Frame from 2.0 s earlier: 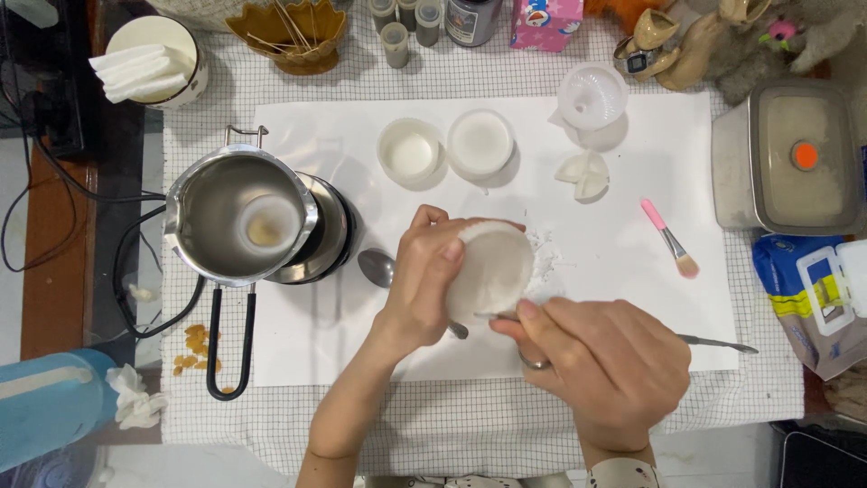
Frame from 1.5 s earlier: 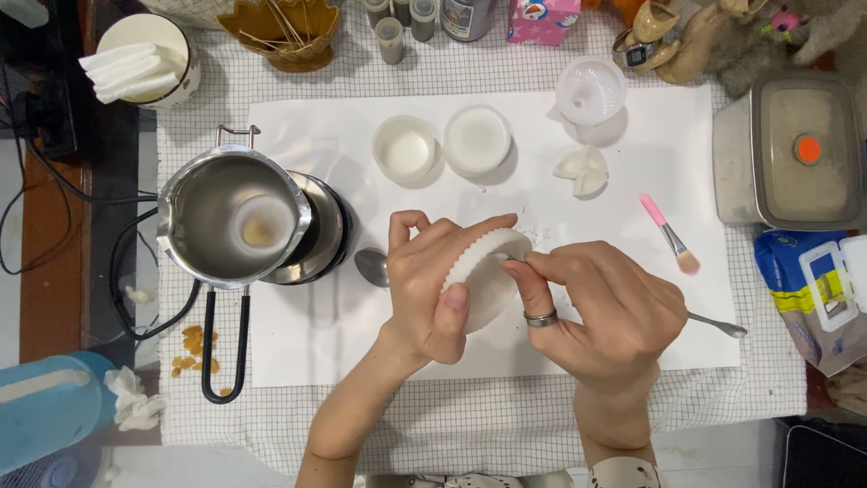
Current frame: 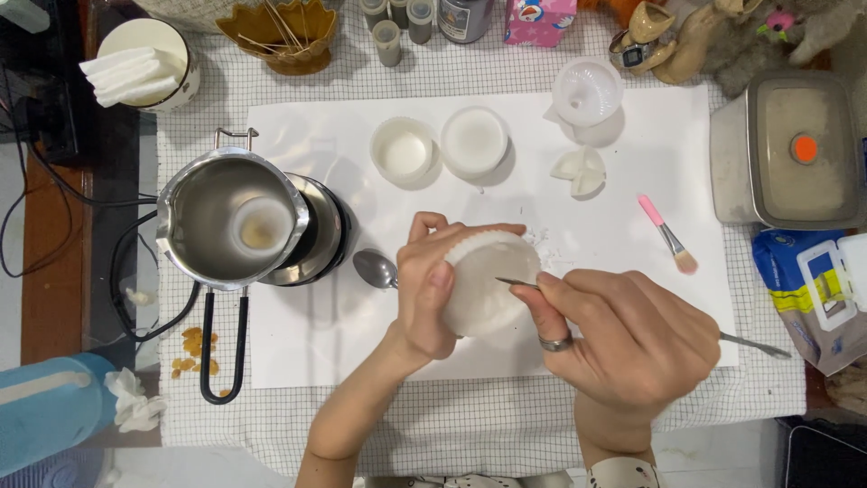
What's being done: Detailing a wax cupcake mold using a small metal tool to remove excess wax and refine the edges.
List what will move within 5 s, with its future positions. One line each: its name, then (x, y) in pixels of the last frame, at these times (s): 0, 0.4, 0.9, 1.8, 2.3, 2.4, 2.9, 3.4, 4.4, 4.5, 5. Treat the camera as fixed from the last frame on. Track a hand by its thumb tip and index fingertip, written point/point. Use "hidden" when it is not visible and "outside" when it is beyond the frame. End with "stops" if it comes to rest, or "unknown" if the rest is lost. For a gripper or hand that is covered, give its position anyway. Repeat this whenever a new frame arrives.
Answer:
white fluted wax cupcake mold: (488, 282) (486, 283) (493, 293) (496, 301) (478, 312) (477, 307) (465, 275) (475, 266) (487, 290) (490, 295) (492, 304)
thin metal sculpting tool: (642, 317) (629, 306) (633, 307) (645, 325) (628, 321) (609, 315) (737, 331) (670, 313) (615, 320) (622, 324) (629, 323)
left hand: (445, 264)/(517, 248) (457, 290)/(513, 233) (470, 303)/(523, 259) (475, 302)/(524, 271) (460, 296)/(503, 300) (457, 283)/(490, 296) (407, 251)/(455, 172) (427, 258)/(492, 197) (461, 306)/(508, 237) (468, 311)/(513, 241) (476, 300)/(527, 264)
right hand: (520, 280)/(544, 285) (522, 258)/(541, 269) (523, 263)/(544, 282) (503, 281)/(543, 287) (507, 270)/(526, 288) (485, 289)/(508, 303) (623, 286)/(657, 300) (603, 263)/(595, 270) (537, 277)/(550, 279) (538, 278)/(553, 287) (541, 280)/(553, 292)

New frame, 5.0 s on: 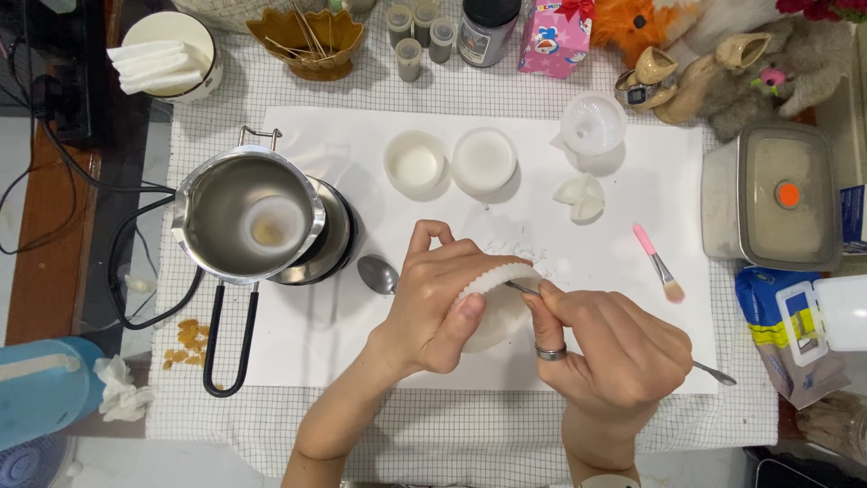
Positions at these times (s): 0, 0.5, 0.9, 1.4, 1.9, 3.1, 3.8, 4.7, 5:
white fluted wax cupcake mold: (494, 305) (496, 297) (486, 279) (496, 288) (497, 289) (490, 304) (489, 294) (506, 310) (501, 322)
thin metal sculpting tool: (620, 331) (616, 330) (607, 323) (614, 319) (610, 322) (615, 330) (616, 322) (630, 343) (635, 351)
left hand: (481, 298)/(528, 271) (479, 295)/(525, 268) (465, 260)/(508, 253) (467, 282)/(520, 247) (473, 291)/(518, 255) (476, 283)/(511, 280) (467, 292)/(509, 257) (491, 324)/(521, 279) (485, 319)/(528, 293)
right hand: (541, 285)/(551, 298) (529, 285)/(547, 299) (521, 279)/(531, 298) (542, 268)/(546, 286) (538, 273)/(543, 294) (513, 290)/(538, 293) (531, 285)/(551, 293) (530, 306)/(552, 311) (521, 317)/(550, 313)

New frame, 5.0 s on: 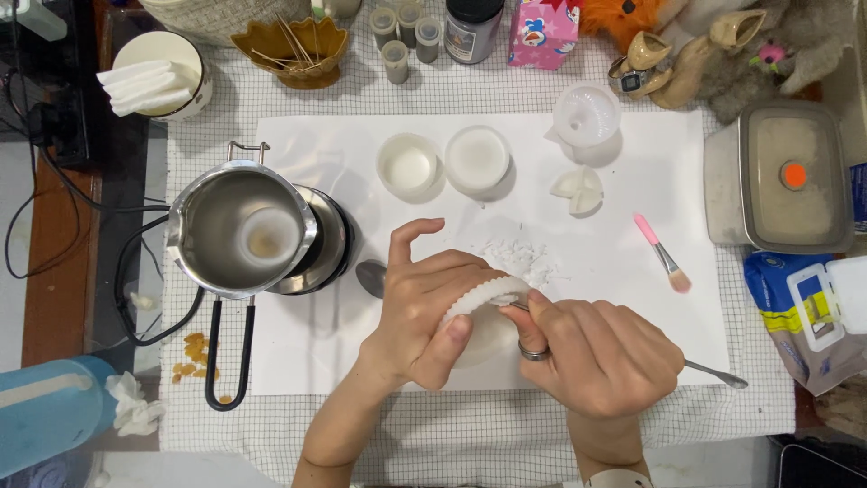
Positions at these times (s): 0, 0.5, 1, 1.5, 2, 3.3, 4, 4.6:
white fluted wax cupcake mold: (485, 319) (456, 271) (475, 293) (479, 305) (481, 304) (490, 311) (471, 298) (483, 309)
thin metal sculpting tool: (623, 342) (585, 335) (599, 312) (602, 325) (606, 323) (616, 329) (646, 315) (618, 326)
left hand: (466, 317)/(514, 287) (416, 248)/(463, 247) (448, 305)/(490, 251) (451, 323)/(494, 257) (458, 323)/(494, 263) (463, 323)/(505, 276) (442, 286)/(483, 264) (460, 315)/(501, 269)
right hand: (506, 313)/(538, 307) (489, 342)/(513, 327) (506, 280)/(530, 287) (512, 292)/(533, 300) (516, 287)/(540, 303) (503, 306)/(536, 301) (538, 301)/(573, 293) (519, 295)/(545, 302)

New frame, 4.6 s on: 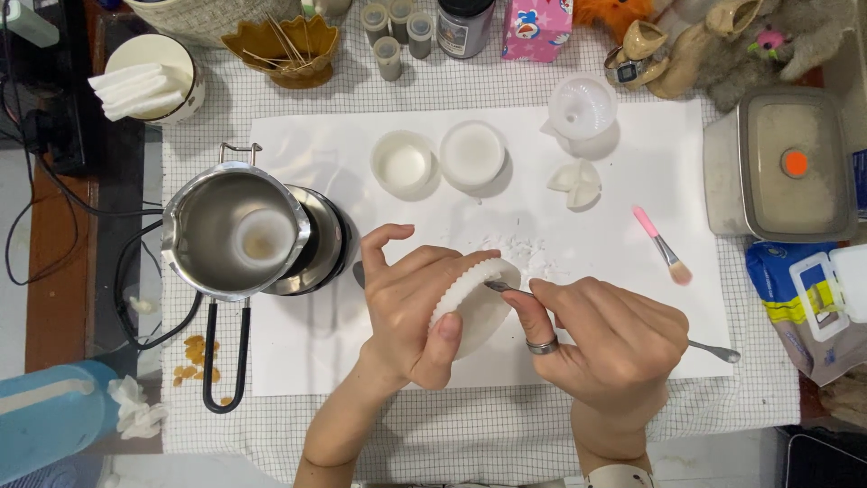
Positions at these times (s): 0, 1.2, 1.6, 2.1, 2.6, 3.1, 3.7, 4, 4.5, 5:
white fluted wax cupcake mold: (475, 305) (487, 310) (485, 317) (485, 300) (461, 280) (485, 284) (490, 298) (493, 299) (484, 303) (473, 284)
thin metal sculpting tool: (612, 320) (616, 326) (621, 333) (624, 299) (629, 291) (612, 307) (617, 321) (619, 326) (609, 320) (622, 308)
left hand: (451, 312)/(494, 265) (464, 320)/(497, 279) (460, 328)/(503, 284) (469, 310)/(497, 264) (410, 288)/(477, 237) (452, 277)/(509, 243) (467, 304)/(504, 263) (470, 301)/(505, 264) (455, 294)/(515, 282) (438, 279)/(482, 251)
right hand: (512, 290)/(539, 296) (506, 298)/(545, 314) (497, 308)/(545, 315) (505, 277)/(540, 283) (517, 283)/(548, 281) (525, 268)/(537, 280) (518, 277)/(538, 301) (510, 288)/(539, 308) (489, 296)/(525, 295) (516, 278)/(545, 286)

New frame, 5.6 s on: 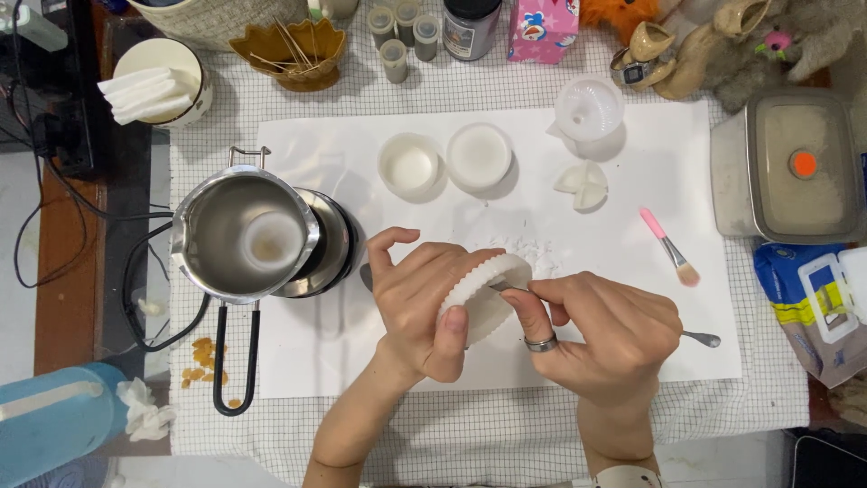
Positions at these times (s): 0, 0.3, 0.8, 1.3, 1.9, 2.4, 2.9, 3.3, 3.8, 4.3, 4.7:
white fluted wax cupcake mold: (485, 297) (481, 296) (489, 294) (489, 291) (501, 300) (483, 297) (473, 277) (488, 287) (490, 285) (497, 293) (489, 301)
thin metal sculpting tool: (604, 313) (593, 313) (606, 323) (611, 324) (622, 334) (608, 330) (616, 306) (615, 316) (614, 317) (615, 319) (619, 313)
left hand: (455, 307)/(497, 261) (446, 298)/(496, 262) (458, 303)/(499, 258) (466, 306)/(500, 259) (474, 306)/(505, 272) (457, 271)/(486, 271) (443, 263)/(484, 243) (460, 286)/(498, 251) (467, 290)/(493, 249) (471, 292)/(500, 267) (465, 279)/(491, 271)
right hand: (512, 281)/(538, 303) (511, 292)/(531, 306) (512, 281)/(535, 306) (519, 277)/(538, 310) (512, 296)/(543, 313) (490, 327)/(519, 314) (526, 261)/(537, 282) (522, 270)/(533, 291) (528, 270)/(538, 299) (524, 275)/(536, 303) (502, 278)/(528, 288)

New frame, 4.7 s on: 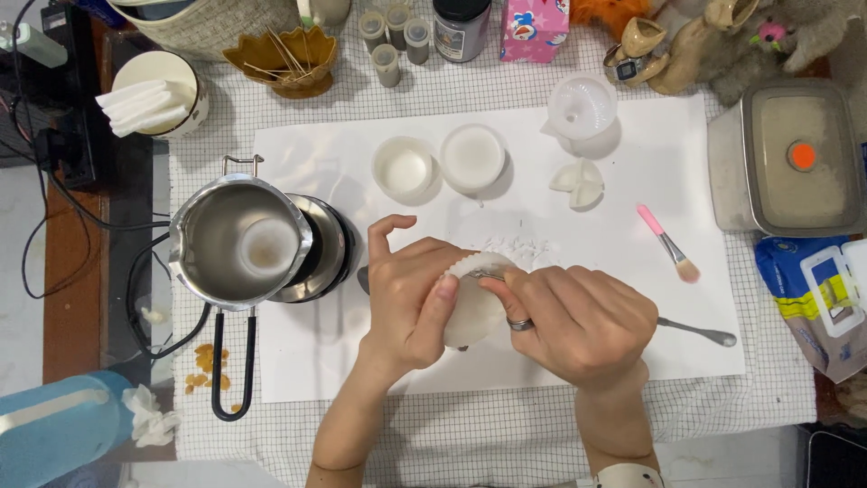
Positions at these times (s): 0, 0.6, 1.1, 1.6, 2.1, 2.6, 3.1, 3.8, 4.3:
white fluted wax cupcake mold: (475, 298) (468, 284) (477, 300) (479, 298) (476, 293) (447, 266) (464, 277) (483, 291) (461, 287)
thin metal sculpting tool: (603, 306) (597, 303) (607, 316) (606, 320) (593, 311) (610, 286) (587, 293) (597, 311) (593, 304)
left hand: (450, 276)/(479, 268) (440, 268)/(479, 239) (452, 288)/(486, 264) (453, 288)/(483, 266) (438, 293)/(485, 263) (400, 260)/(449, 233) (436, 281)/(475, 243) (457, 293)/(487, 261) (425, 280)/(459, 255)
right hand: (487, 274)/(514, 284) (501, 258)/(519, 273) (513, 268)/(527, 289) (500, 279)/(529, 301) (492, 271)/(513, 297) (502, 257)/(522, 265) (495, 259)/(503, 268) (509, 272)/(516, 284) (501, 267)/(517, 277)

